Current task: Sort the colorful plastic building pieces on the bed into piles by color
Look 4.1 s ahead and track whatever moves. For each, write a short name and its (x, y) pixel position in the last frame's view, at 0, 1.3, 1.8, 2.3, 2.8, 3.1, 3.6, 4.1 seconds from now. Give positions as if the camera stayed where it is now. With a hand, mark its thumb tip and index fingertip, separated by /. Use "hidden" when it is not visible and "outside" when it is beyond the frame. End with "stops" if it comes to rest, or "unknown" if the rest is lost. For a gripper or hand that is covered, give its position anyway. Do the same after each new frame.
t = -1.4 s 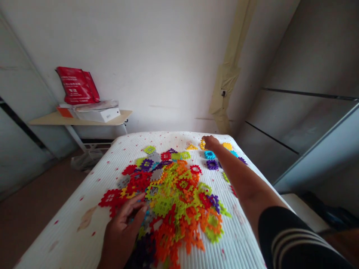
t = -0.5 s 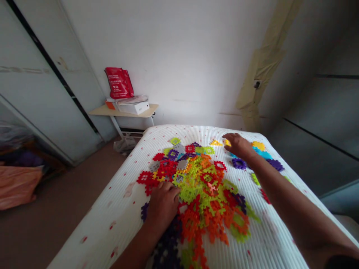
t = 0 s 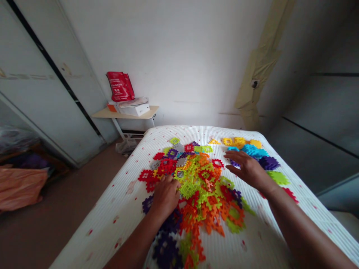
yellow triangle piece: (181, 182) (189, 182) (191, 183) (215, 138) (213, 141) stops
left hand: (175, 190)/(179, 189) (183, 189)/(183, 192) (185, 191)/(186, 189) (182, 189)/(184, 185) (182, 188)/(184, 187) (181, 187)/(184, 186) (191, 182)/(197, 176) (188, 179)/(187, 183)
right hand: (228, 166)/(223, 158) (202, 187)/(195, 180) (196, 182)/(190, 175) (220, 140)/(216, 137) (218, 143)/(216, 141) (217, 142)/(214, 139) (211, 193)/(207, 187) (210, 194)/(212, 193)

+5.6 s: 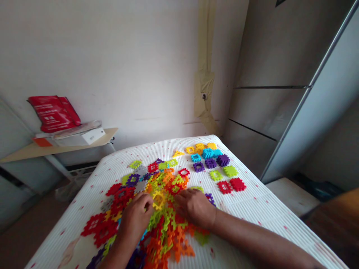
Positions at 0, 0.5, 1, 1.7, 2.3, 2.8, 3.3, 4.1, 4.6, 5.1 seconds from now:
yellow square piece with hole: (159, 200) (169, 195) (198, 140) (199, 147) (199, 147) (199, 147) (199, 147) (199, 147) (199, 147) hidden
yellow square piece with hole: hidden hidden hidden hidden hidden hidden (161, 196) (169, 207) (169, 199) (200, 142)
left hand: (149, 202)/(152, 207) (162, 199)/(165, 201) (147, 216)/(150, 212) (145, 217)/(147, 213) (140, 221)/(144, 218) (155, 207)/(154, 205) (162, 202)/(161, 196) (166, 213)/(164, 207) (164, 205)/(160, 200) (159, 206)/(160, 206)
right hand: (177, 207)/(178, 203) (168, 206)/(166, 188) (200, 146)/(197, 139) (201, 145)/(196, 138) (191, 191)/(187, 191) (189, 194)/(187, 195) (188, 194)/(189, 198) (173, 213)/(164, 201) (174, 202)/(167, 186) (202, 147)/(199, 140)

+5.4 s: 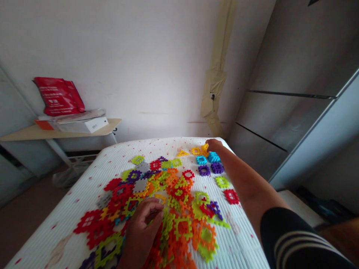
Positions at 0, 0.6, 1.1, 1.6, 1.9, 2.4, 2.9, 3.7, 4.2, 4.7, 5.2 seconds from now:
yellow square piece with opening: (160, 198) (160, 198) (160, 198) (161, 200) (161, 199) (158, 200) (163, 215) (207, 145) (206, 148) stops
left hand: (161, 212)/(162, 210) (156, 210)/(158, 209) (147, 214)/(151, 213) (164, 205)/(153, 205) (157, 203)/(154, 202) (151, 200)/(153, 197) (160, 204)/(152, 188) (147, 216)/(150, 210) (146, 216)/(149, 211) (148, 198)/(154, 190) (154, 196)/(157, 185)
right hand: (208, 152)/(205, 144) (207, 140)/(205, 135) (196, 196)/(193, 197) (195, 194)/(193, 197) (194, 195)/(192, 198) (192, 194)/(187, 191) (169, 224)/(160, 204) (206, 150)/(208, 144) (205, 151)/(207, 145) (189, 187)/(188, 185) (188, 200)/(189, 203)

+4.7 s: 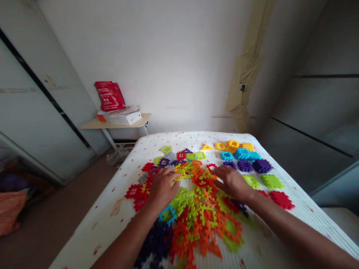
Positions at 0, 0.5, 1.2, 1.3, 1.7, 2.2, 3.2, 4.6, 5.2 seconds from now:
yellow open square piece: hidden hidden hidden (182, 173) (183, 172) (184, 174) (185, 194) hidden (234, 143)
left hand: (177, 182)/(182, 177) (181, 182)/(184, 173) (182, 180)/(181, 175) (181, 179)/(181, 173) (180, 179)/(180, 173) (183, 183)/(182, 169) (188, 195)/(178, 175) (165, 197)/(164, 186) (170, 191)/(170, 185)
right hand: (214, 179)/(213, 177) (213, 191)/(214, 194) (213, 191)/(215, 194) (213, 191)/(215, 194) (213, 191)/(215, 194) (213, 190)/(215, 194) (190, 201)/(183, 186) (220, 147)/(216, 140) (204, 202)/(201, 199)

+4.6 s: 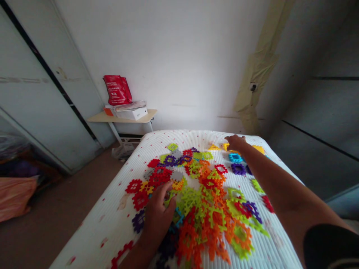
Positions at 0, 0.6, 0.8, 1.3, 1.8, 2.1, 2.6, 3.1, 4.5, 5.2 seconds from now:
yellow window piece: (177, 185) (177, 185) (177, 185) (180, 183) (180, 179) (174, 176) (187, 182) (191, 187) stops
left hand: (173, 196)/(171, 184) (177, 190)/(177, 184) (179, 190)/(178, 186) (181, 191)/(178, 184) (179, 186)/(178, 186) (176, 182)/(174, 187) (186, 188)/(184, 192) (195, 197)/(193, 195) (189, 191)/(187, 194) (189, 191)/(185, 197)
right hand: (228, 148)/(224, 140) (213, 204)/(208, 200) (213, 204)/(212, 204) (213, 205)/(211, 203) (212, 205)/(210, 203) (213, 207)/(207, 202) (200, 200)/(202, 174) (193, 200)/(195, 178) (244, 149)/(243, 139) (243, 149)/(241, 142)

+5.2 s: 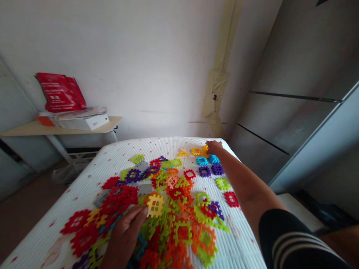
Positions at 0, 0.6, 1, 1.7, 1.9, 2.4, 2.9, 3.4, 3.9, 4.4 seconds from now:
yellow open square piece: (206, 147) (196, 144) (195, 150) stops
yellow window piece: (155, 205) (154, 204) (154, 204) (153, 204) (152, 202) (151, 201) (206, 146) (206, 148) (204, 152) (204, 152)
left hand: (150, 210)/(147, 218) (149, 209)/(146, 218) (148, 208)/(146, 218) (148, 207)/(145, 220) (144, 206)/(143, 219) (146, 208)/(148, 212) (147, 207)/(149, 205) (146, 206)/(148, 206) (139, 205)/(143, 203) (68, 231)/(77, 226)
right hand: (208, 152)/(206, 145) (198, 150)/(193, 140) (198, 155)/(192, 145) (195, 151)/(189, 140) (175, 161)/(171, 152) (151, 209)/(148, 189) (209, 151)/(204, 143) (208, 154)/(203, 145) (203, 157)/(199, 153) (187, 225)/(179, 224)

